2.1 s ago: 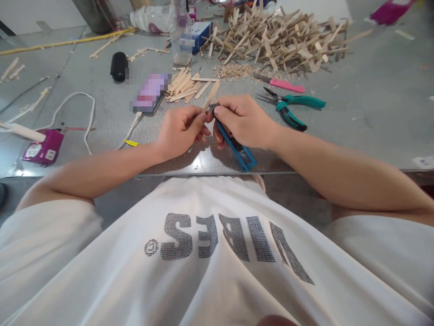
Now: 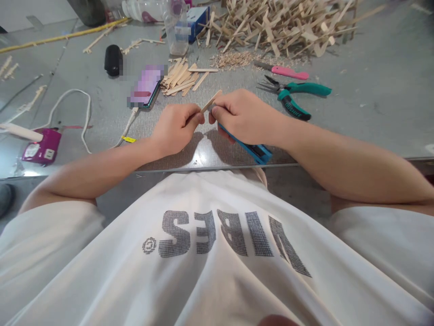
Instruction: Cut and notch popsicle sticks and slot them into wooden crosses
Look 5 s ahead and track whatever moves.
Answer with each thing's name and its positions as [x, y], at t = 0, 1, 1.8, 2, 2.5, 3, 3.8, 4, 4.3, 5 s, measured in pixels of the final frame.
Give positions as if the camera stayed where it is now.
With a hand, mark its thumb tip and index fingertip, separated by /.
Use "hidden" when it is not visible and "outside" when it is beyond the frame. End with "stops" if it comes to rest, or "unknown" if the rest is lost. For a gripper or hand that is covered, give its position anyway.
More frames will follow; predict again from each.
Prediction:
blue utility knife: [245, 145] [243, 132] [242, 127] [240, 132] [242, 141] [242, 146] [241, 144] [239, 143] [236, 143] [244, 138]
left hand: [200, 116]/[199, 127] [208, 105]/[205, 124] [211, 107]/[194, 121] [213, 113]/[187, 122] [207, 110]/[192, 131] [209, 113]/[198, 133] [205, 110]/[200, 129] [202, 107]/[197, 123] [204, 107]/[198, 127] [214, 109]/[201, 129]
right hand: [204, 113]/[215, 127] [213, 110]/[211, 120] [209, 109]/[221, 121] [209, 103]/[214, 118] [209, 112]/[214, 124] [206, 120]/[211, 127] [206, 114]/[214, 124] [206, 113]/[213, 121] [206, 113]/[212, 123] [215, 112]/[217, 125]

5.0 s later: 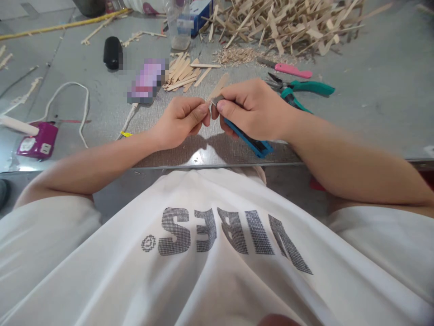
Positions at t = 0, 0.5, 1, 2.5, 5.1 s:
wooden popsicle stick: [214, 93] [213, 91] [203, 85] [209, 97] [200, 82]
blue utility knife: [245, 136] [246, 135] [249, 125] [237, 138] [240, 121]
left hand: [216, 105]/[202, 126] [211, 105]/[204, 123] [199, 91]/[189, 113] [204, 117]/[188, 129] [190, 94]/[194, 104]
right hand: [217, 109]/[218, 122] [218, 109]/[214, 123] [220, 98]/[228, 108] [195, 115]/[213, 120] [212, 93]/[214, 102]

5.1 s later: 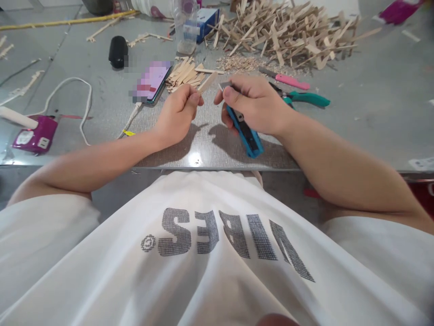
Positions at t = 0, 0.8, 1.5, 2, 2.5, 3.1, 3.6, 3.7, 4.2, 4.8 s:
wooden popsicle stick: [205, 86] [213, 97] [213, 96] [213, 102] [215, 101] [216, 94] [217, 92] [206, 87] [206, 82] [212, 91]
blue utility knife: [243, 126] [234, 141] [234, 143] [235, 148] [239, 147] [242, 144] [246, 140] [255, 140] [253, 133] [239, 132]
left hand: [194, 96]/[198, 107] [202, 108]/[201, 116] [204, 106]/[204, 116] [204, 109]/[201, 119] [206, 107]/[203, 120] [209, 101]/[202, 115] [210, 97]/[203, 113] [198, 94]/[196, 105] [208, 85]/[195, 103] [204, 91]/[199, 110]
right hand: [216, 97]/[218, 106] [213, 114]/[212, 120] [215, 116]/[215, 122] [211, 121]/[212, 124] [209, 122]/[212, 124] [211, 112]/[215, 121] [213, 112]/[216, 119] [213, 118]/[215, 126] [215, 102]/[227, 104] [250, 81]/[254, 84]

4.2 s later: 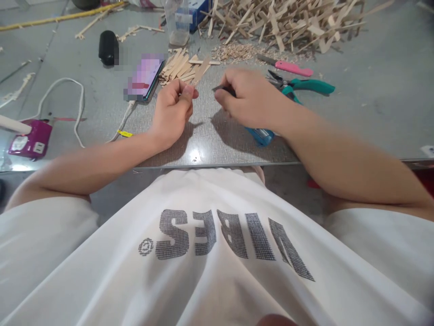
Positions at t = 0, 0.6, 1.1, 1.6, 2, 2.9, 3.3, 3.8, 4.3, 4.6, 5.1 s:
wooden popsicle stick: [199, 75] [205, 84] [187, 72] [196, 76] [208, 97] [208, 99] [211, 97] [214, 92] [215, 104] [213, 106] [211, 110]
blue utility knife: [251, 127] [237, 126] stops
teal-handled pliers: [296, 87] [296, 87] [293, 90] [244, 80] [244, 101] [238, 99] [233, 105] [232, 100] [233, 109] [236, 111] [241, 113]
left hand: [200, 79]/[188, 99] [197, 85]/[193, 106] [189, 84]/[177, 104] [191, 70]/[183, 101] [201, 83]/[193, 108] [215, 96]/[193, 120] [213, 95]/[195, 122] [207, 87]/[198, 115] [202, 93]/[197, 113] [200, 98]/[192, 119] [213, 100]/[192, 119]
right hand: [210, 96]/[223, 97] [245, 71]/[250, 74] [291, 101]/[301, 88] [236, 99]/[237, 88] [237, 116]/[232, 100] [237, 117]/[230, 85] [237, 120]/[223, 94] [244, 115]/[224, 92] [246, 118]/[225, 110] [242, 120]/[230, 111] [233, 122]/[236, 117]

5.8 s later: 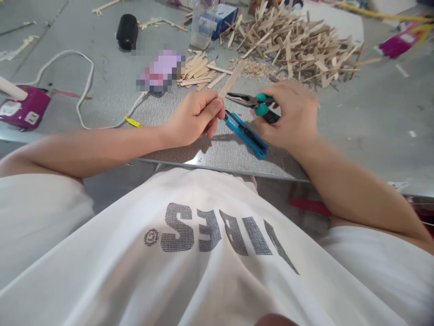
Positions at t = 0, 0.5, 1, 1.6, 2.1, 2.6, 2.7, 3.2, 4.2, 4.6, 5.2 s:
wooden popsicle stick: [229, 84] [226, 84] [222, 90] [225, 77] [223, 79] [224, 67] [222, 73] [221, 79] [232, 76] [220, 74] [225, 79]
teal-handled pliers: [261, 104] [260, 104] [255, 107] [275, 93] [258, 99] [258, 101] [254, 104] [253, 106] [264, 98] [262, 98] [259, 99]
left hand: [230, 96]/[220, 119] [219, 99]/[219, 116] [215, 105]/[206, 120] [223, 90]/[217, 113] [233, 94]/[221, 113] [229, 88]/[205, 112] [223, 79]/[200, 109] [212, 100]/[201, 119] [229, 91]/[204, 109] [224, 88]/[197, 113] [227, 79]/[210, 119]
right hand: [251, 116]/[252, 104] [257, 117]/[256, 100] [252, 117]/[250, 101] [261, 105]/[263, 95] [256, 113]/[256, 92] [248, 115]/[251, 98] [245, 117]/[248, 101] [249, 123]/[251, 99] [251, 111]/[258, 98] unknown

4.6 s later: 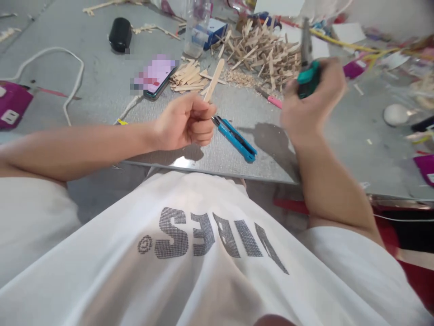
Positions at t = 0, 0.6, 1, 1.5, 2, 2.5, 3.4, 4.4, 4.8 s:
wooden popsicle stick: [213, 83] [217, 87] [216, 94] [211, 95] [213, 103] [232, 105] [228, 119] [223, 119] [224, 122]
teal-handled pliers: [250, 107] [248, 107] [245, 110] [247, 106] [244, 107] [253, 111] [248, 120] [244, 128] [247, 131]
left hand: [216, 96]/[191, 119] [219, 88]/[203, 124] [229, 100]/[209, 134] [224, 97]/[205, 128] [228, 107]/[242, 133] [230, 90]/[206, 105] [232, 98]/[205, 117] [224, 95]/[203, 115] [228, 106]/[206, 120]

